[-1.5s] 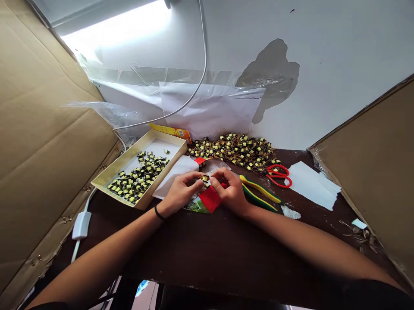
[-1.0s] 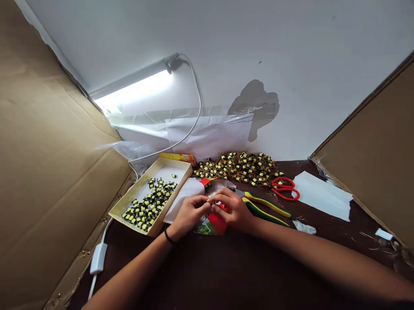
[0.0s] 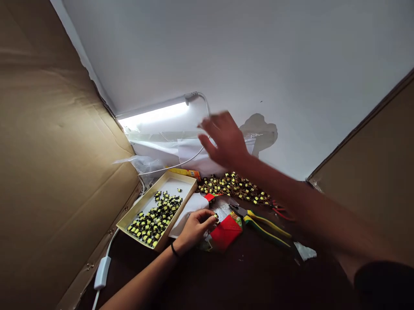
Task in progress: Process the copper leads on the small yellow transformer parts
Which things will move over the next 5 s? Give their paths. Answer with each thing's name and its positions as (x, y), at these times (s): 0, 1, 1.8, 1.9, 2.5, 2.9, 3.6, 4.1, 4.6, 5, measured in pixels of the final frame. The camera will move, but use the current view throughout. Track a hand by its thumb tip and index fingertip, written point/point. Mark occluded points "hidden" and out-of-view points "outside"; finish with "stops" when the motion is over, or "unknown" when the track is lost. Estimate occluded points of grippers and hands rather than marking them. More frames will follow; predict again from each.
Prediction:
white tube lamp: (155, 112) (152, 120) (155, 115) stops
left hand: (218, 217)/(216, 220) (217, 217)/(215, 222) (218, 217)/(216, 220) (215, 213)/(214, 214) (218, 215)/(219, 208) (217, 215)/(218, 209) (221, 218)/(223, 214) (223, 219)/(224, 217) (222, 217)/(223, 212) (227, 221)/(225, 219)
right hand: (197, 135)/(195, 131) (167, 114)/(163, 118) (172, 99)/(184, 117) (176, 117)/(187, 129) (217, 217)/(218, 210) (221, 219)/(219, 219) (225, 217)/(220, 213) (225, 215)/(222, 217) (225, 213)/(224, 217) (223, 218)/(219, 222)

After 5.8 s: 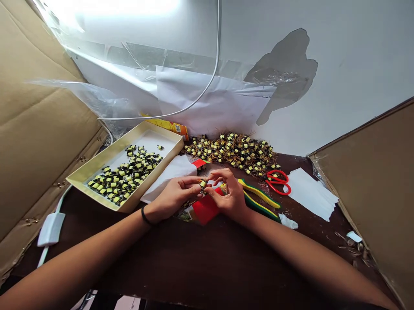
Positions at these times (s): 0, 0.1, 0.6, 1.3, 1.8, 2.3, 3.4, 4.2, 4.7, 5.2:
small yellow transformer: (203, 184) (203, 184) (204, 184) (204, 184) (200, 181) (199, 179) (198, 177) (199, 181) stops
red-handled scissors: (276, 181) (276, 181) (276, 181) (276, 181) (276, 181) (276, 182) (223, 179) (223, 190) stops
left hand: (205, 186)/(209, 181) (205, 187)/(209, 182) (206, 187)/(210, 182) (206, 187)/(210, 181) (204, 182)/(206, 175) (204, 180)/(204, 173) (201, 177)/(202, 174) (202, 179)/(204, 177) stops
right hand: (206, 187)/(210, 174) (206, 187)/(209, 175) (206, 188)/(210, 177) (207, 186)/(209, 178) (216, 177)/(214, 170) (277, 182)/(273, 178) (220, 180)/(212, 171) (215, 195)/(221, 193) stops

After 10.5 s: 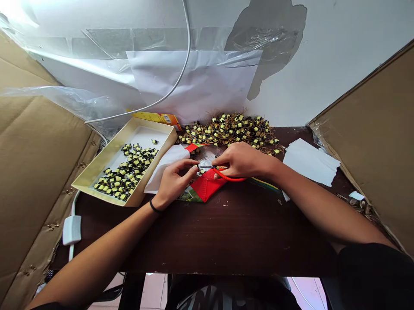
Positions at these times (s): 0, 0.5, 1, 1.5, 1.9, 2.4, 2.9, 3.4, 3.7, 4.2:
red-handled scissors: (220, 171) (220, 171) (219, 172) (219, 172) (220, 173) (221, 172) (221, 171) (219, 164) (216, 162) (218, 155)
right hand: (215, 174)/(218, 172) (213, 175)/(219, 173) (213, 174)/(218, 172) (216, 171)/(222, 172) (216, 175)/(218, 174) (218, 175)/(211, 172) (217, 174)/(212, 172) (217, 164)/(211, 155) (217, 165)/(209, 149) (215, 232)/(205, 223)

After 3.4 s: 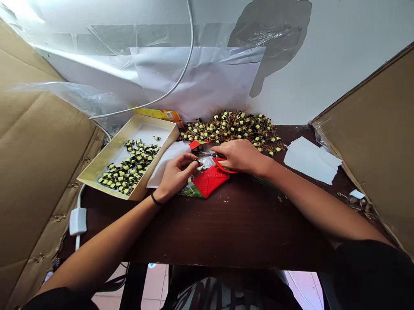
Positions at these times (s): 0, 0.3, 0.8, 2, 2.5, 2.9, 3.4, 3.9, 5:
red-handled scissors: (220, 161) (217, 159) (219, 152) stops
left hand: (201, 163)/(197, 161) (200, 163)/(197, 161) (200, 162)/(198, 160) (202, 165)/(199, 164) (202, 165)/(202, 161) (203, 170)/(203, 164) (204, 171)/(205, 164) stops
right hand: (217, 161)/(212, 152) (218, 162)/(210, 146) (215, 226)/(205, 218) (220, 170)/(220, 172) (214, 164)/(209, 160) (200, 166)/(200, 157) (202, 166)/(201, 159) (202, 166)/(202, 160) (203, 167)/(206, 164)

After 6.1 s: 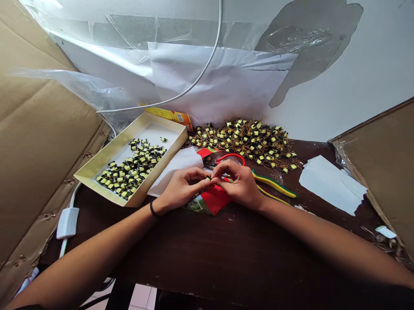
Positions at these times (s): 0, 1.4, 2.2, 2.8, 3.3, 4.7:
right hand: (212, 179)/(215, 178) (212, 179)/(217, 180) (213, 181)/(216, 188) (212, 179)/(217, 177) stops

